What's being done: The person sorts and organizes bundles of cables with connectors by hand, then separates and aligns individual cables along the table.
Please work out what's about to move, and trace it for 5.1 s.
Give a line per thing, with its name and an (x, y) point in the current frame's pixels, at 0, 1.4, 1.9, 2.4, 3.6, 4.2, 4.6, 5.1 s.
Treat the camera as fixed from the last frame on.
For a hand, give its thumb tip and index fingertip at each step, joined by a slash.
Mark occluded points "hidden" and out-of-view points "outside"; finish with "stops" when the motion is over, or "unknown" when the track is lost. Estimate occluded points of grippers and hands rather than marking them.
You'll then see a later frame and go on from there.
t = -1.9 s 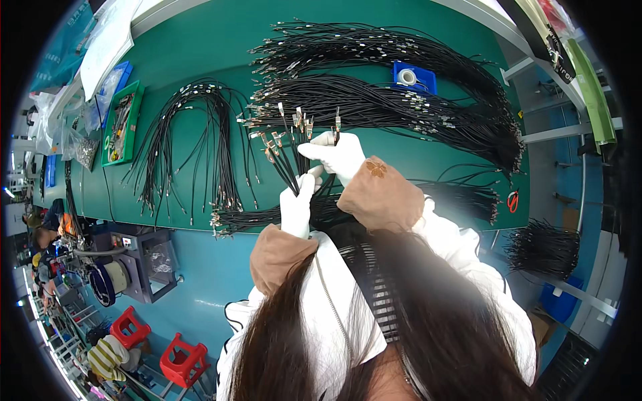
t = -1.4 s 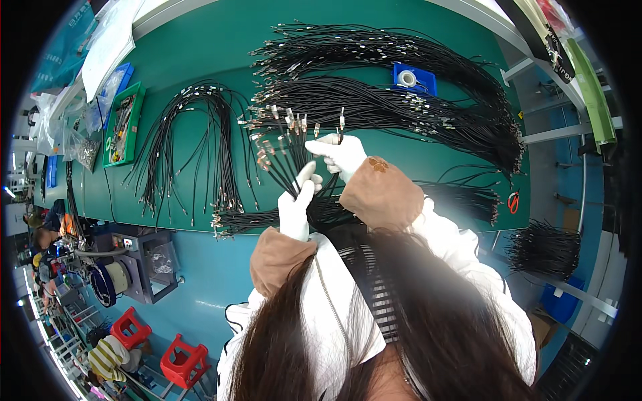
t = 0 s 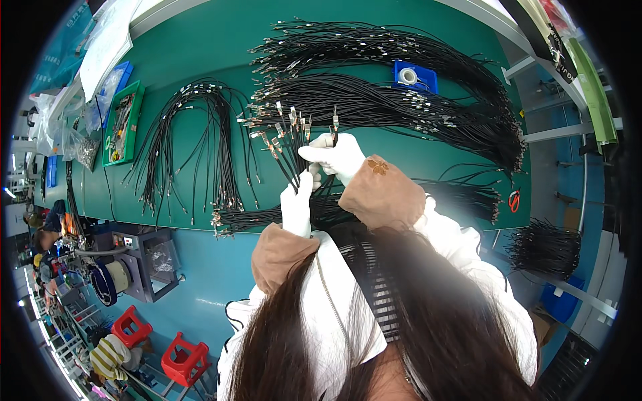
bundle of black cables with metal connectors: (297, 163) (300, 164) (303, 164) (291, 165) (290, 169) (299, 178) (302, 167) (301, 168)
left hand: (305, 173)/(314, 168) (304, 178)/(316, 182) (305, 178)/(317, 184) (283, 173)/(317, 167) (302, 179)/(311, 172) (313, 179)/(317, 183) (305, 178)/(318, 179) (304, 178)/(316, 175)
right hand: (305, 152)/(310, 153) (312, 172)/(317, 172) (316, 177)/(320, 178) (316, 189)/(316, 188) (317, 170)/(314, 170) (301, 163)/(294, 158) (305, 163)/(307, 163) (306, 164)/(308, 163)

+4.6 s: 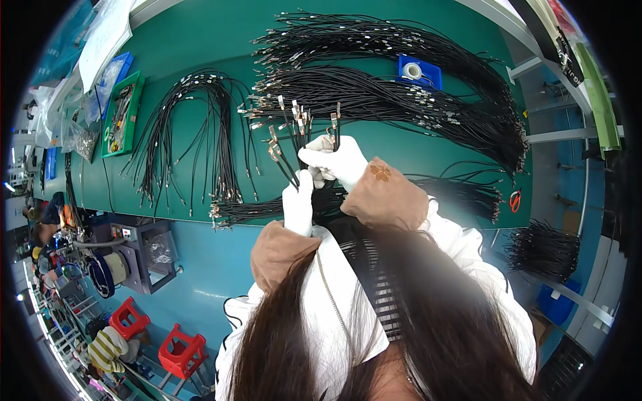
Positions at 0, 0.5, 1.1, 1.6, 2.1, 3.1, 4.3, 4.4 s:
bundle of black cables with metal connectors: (301, 160) (300, 161) (300, 160) (298, 168) (298, 169) (305, 173) (312, 148) (314, 145)
left hand: (305, 171)/(318, 172) (303, 172)/(316, 169) (306, 171)/(317, 171) (309, 182)/(319, 183) (308, 184)/(318, 184) (317, 178)/(316, 166) (313, 176)/(322, 179) (311, 176)/(321, 180)
right hand: (304, 157)/(306, 156) (306, 157)/(307, 156) (305, 158)/(307, 157) (325, 125)/(310, 143) (323, 128)/(317, 143) (302, 153)/(297, 154) (303, 163)/(302, 162) (306, 159)/(305, 159)

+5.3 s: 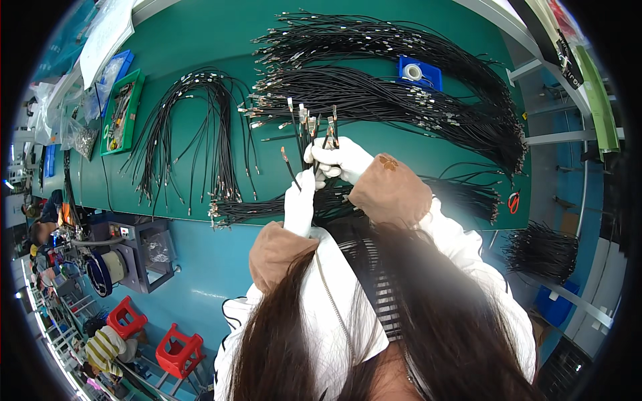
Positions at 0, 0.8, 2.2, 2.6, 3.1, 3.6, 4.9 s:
bundle of black cables with metal connectors: (305, 158) (317, 139) (319, 163) (318, 161) (316, 161) (308, 156) (330, 161)
left hand: (308, 172)/(319, 177) (320, 175)/(319, 168) (328, 178)/(324, 178) (324, 176)/(321, 175) (327, 177)/(325, 181) (322, 178)/(322, 165) (282, 93)/(295, 98)
right hand: (313, 151)/(306, 160) (305, 168)/(311, 167) (326, 120)/(316, 141) (334, 127)/(311, 141) (337, 143)/(313, 148) (324, 132)/(314, 131) (339, 54)/(326, 67)

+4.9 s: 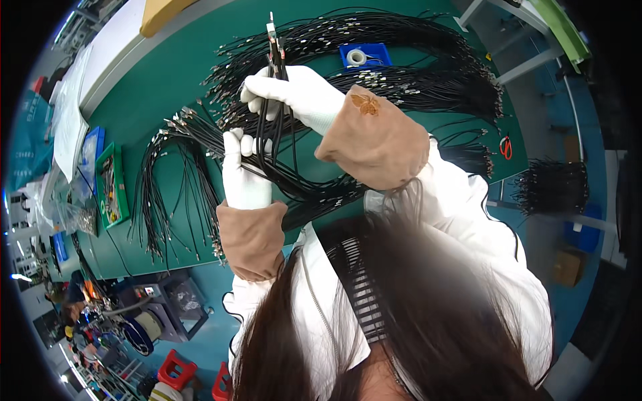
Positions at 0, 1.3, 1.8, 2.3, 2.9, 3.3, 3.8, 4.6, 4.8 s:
bundle of black cables with metal connectors: (286, 180) (324, 184) (340, 192) (353, 188) (368, 161) (398, 156) (401, 159) (408, 112) (407, 122)
left hand: (224, 135)/(238, 134) (173, 123)/(194, 166) (133, 235)/(143, 244) (198, 194)/(213, 198) (213, 177)/(229, 192) (255, 157)/(274, 148) (284, 153)/(293, 153) (379, 135)/(386, 147) (379, 138)/(384, 156)
right hand: (251, 83)/(248, 99) (395, 160)/(343, 158) (456, 127)/(453, 129) (516, 125)/(510, 127) (542, 96)/(534, 95) (532, 104)/(524, 106) (520, 100)/(512, 105) (397, 120)/(385, 124) (402, 130)/(394, 137)

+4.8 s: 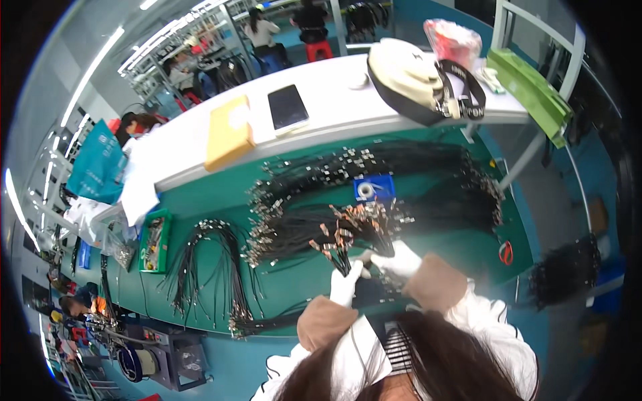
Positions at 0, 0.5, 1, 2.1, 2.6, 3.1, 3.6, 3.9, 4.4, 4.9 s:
bundle of black cables with metal connectors: (381, 251) (364, 279) (343, 266) (332, 258) (382, 238) (370, 251) (371, 247) stops
left hand: (359, 263)/(363, 277) (296, 251)/(311, 265) (292, 268)/(302, 267) (342, 278)/(339, 243) (313, 241)/(322, 247) (326, 239)/(331, 241) (327, 243)/(327, 247) stops
right hand: (372, 258)/(369, 262) (388, 241)/(385, 250) (342, 269)/(339, 269) (330, 265)/(330, 258) (369, 243)/(373, 250) (360, 257)/(360, 268) (362, 253)/(360, 262) (364, 250)/(364, 255) (367, 250)/(366, 258) (367, 253)/(367, 260)

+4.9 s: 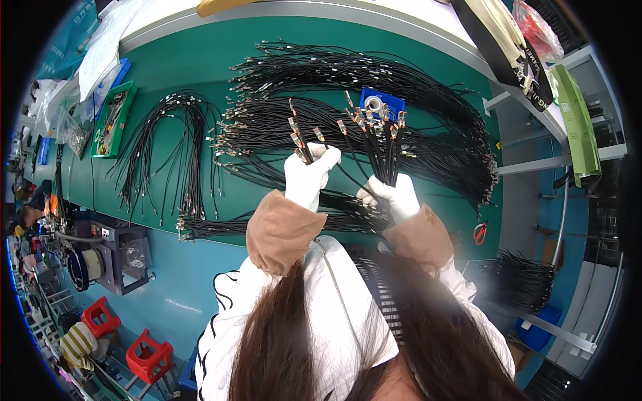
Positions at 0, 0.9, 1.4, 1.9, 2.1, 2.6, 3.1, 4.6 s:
bundle of black cables with metal connectors: (385, 173) (385, 175) (386, 173) (388, 164) (392, 159) (377, 174) (392, 166) (380, 174)
left hand: (334, 152)/(331, 155) (339, 153)/(335, 157) (339, 152)/(335, 159) (333, 150)/(329, 162) (344, 156)/(347, 158) (352, 151)/(349, 149) (345, 153)/(352, 155) (347, 153)/(342, 151)

